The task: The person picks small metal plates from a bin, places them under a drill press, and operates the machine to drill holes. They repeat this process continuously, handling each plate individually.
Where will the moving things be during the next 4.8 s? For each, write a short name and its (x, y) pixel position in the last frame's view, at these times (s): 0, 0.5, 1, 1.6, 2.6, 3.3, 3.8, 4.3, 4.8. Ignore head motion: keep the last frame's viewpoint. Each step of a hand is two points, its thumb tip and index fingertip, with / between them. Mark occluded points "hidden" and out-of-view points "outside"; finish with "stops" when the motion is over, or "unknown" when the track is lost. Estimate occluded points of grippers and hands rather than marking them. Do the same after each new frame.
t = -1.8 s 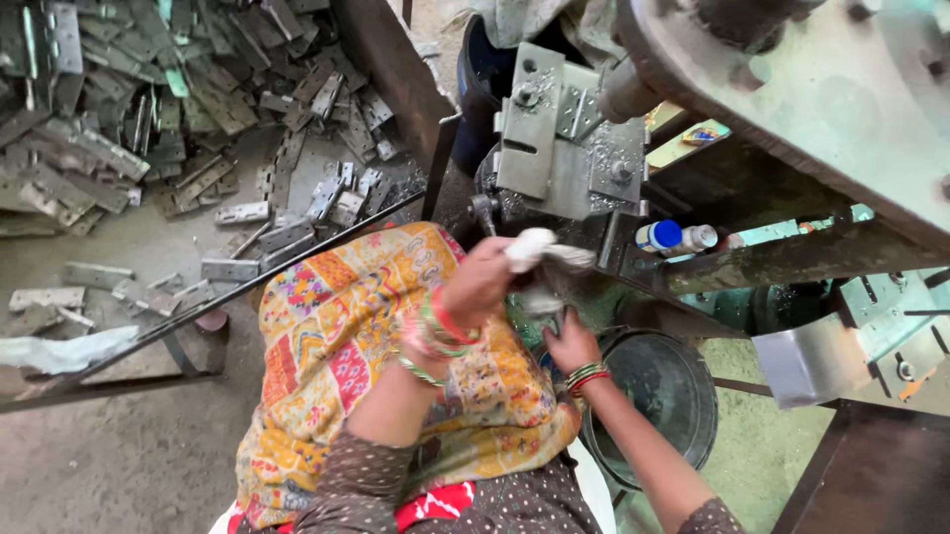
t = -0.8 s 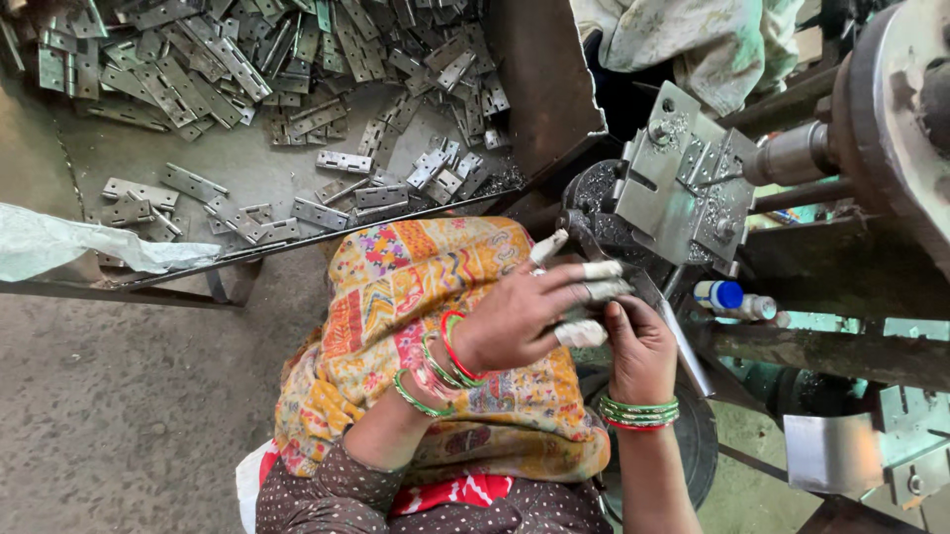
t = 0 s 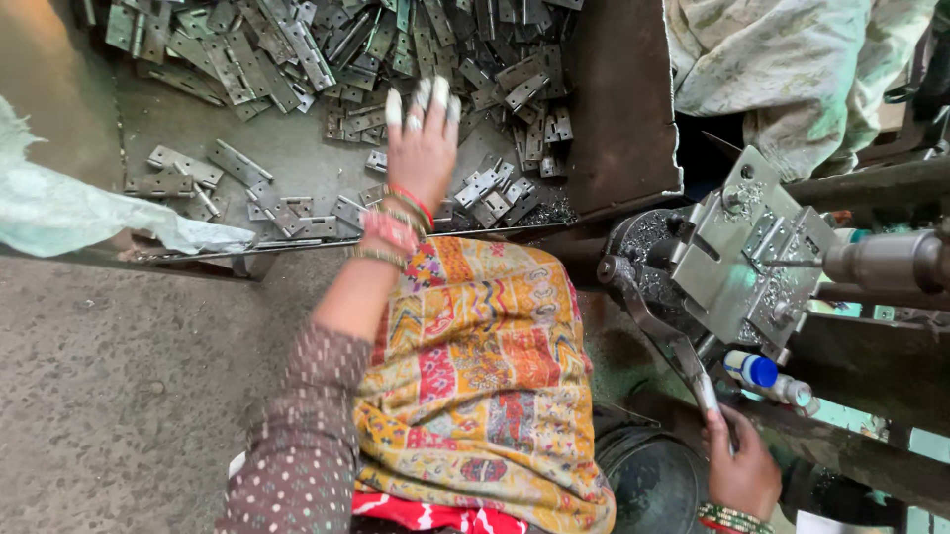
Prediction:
metal drill press lever: (681, 353) (685, 340) (718, 403) (795, 461) (777, 475) (703, 444) (674, 436) (702, 429) (699, 447)
small steel hinge plate: hidden (455, 126) (500, 176) (708, 305) (710, 261) (712, 248) (717, 264) (731, 243) (726, 262)
small steel hinge plate: (769, 242) (769, 242) (769, 242) (769, 242) (769, 242) (771, 234) (774, 251) (784, 229) (786, 245)
left hand: (442, 133)/(451, 96) (448, 125)/(449, 124) (512, 209)/(502, 172) (684, 333)/(697, 298) (693, 302)/(687, 289) (687, 297)/(679, 288) (694, 304)/(690, 294) (710, 286)/(702, 279) (698, 302)/(690, 300)
right hand: (712, 415)/(720, 410) (715, 421)/(720, 417) (668, 413)/(686, 427) (657, 407)/(675, 420) (655, 404)/(676, 415) (608, 409)/(631, 412) (597, 404)/(613, 413) (613, 408)/(632, 412) (611, 415)/(638, 418)

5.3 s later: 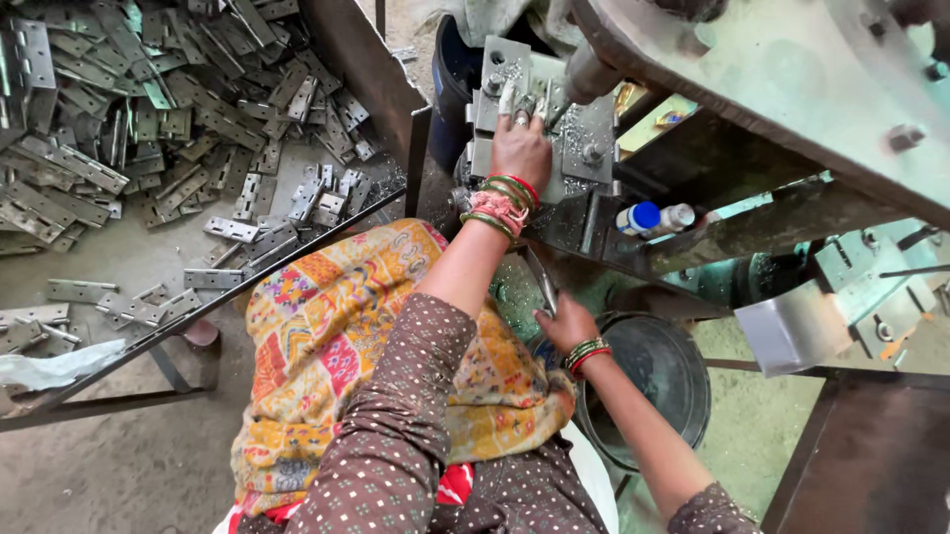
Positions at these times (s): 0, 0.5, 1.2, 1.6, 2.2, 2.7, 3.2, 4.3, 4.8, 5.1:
small steel hinge plate: (537, 98) (537, 88) (538, 90) (537, 94) (532, 141) (527, 182) (518, 153) (531, 123) (526, 112) hidden
left hand: (539, 145)/(536, 149) (532, 138)/(530, 139) (535, 147)/(533, 153) (531, 148)/(528, 151) (536, 192)/(531, 197) (541, 199)/(542, 185) (527, 181)/(523, 155) (543, 163)/(539, 149) (542, 158)/(537, 137) (548, 169)/(541, 160)
right hand: (537, 308)/(561, 301) (532, 311)/(551, 309) (529, 312)/(547, 307) (534, 308)/(555, 304) (575, 269)/(589, 258) (576, 264)/(590, 255) (572, 268)/(585, 260) (529, 307)/(552, 299) (535, 304)/(561, 292) unknown

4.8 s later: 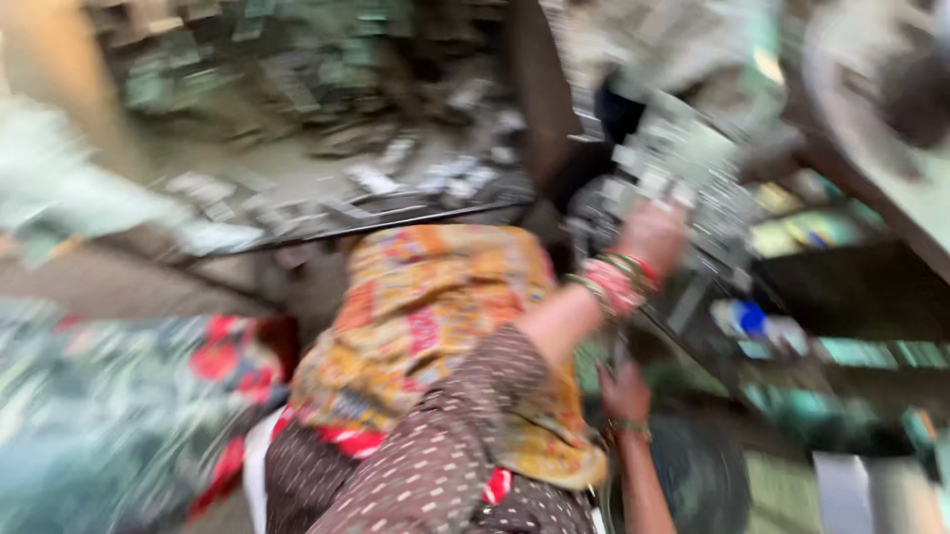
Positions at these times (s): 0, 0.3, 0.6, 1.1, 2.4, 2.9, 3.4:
metal drill press lever: (619, 341) hidden hidden hidden (601, 361) (608, 360) (613, 343)
small steel hinge plate: (663, 181) hidden hidden hidden (676, 195) (675, 197) (667, 197)
left hand: (663, 225)/(665, 206) (670, 236)/(665, 226) (654, 221)/(651, 209) (630, 207)/(633, 180) (651, 243)/(646, 244) stops

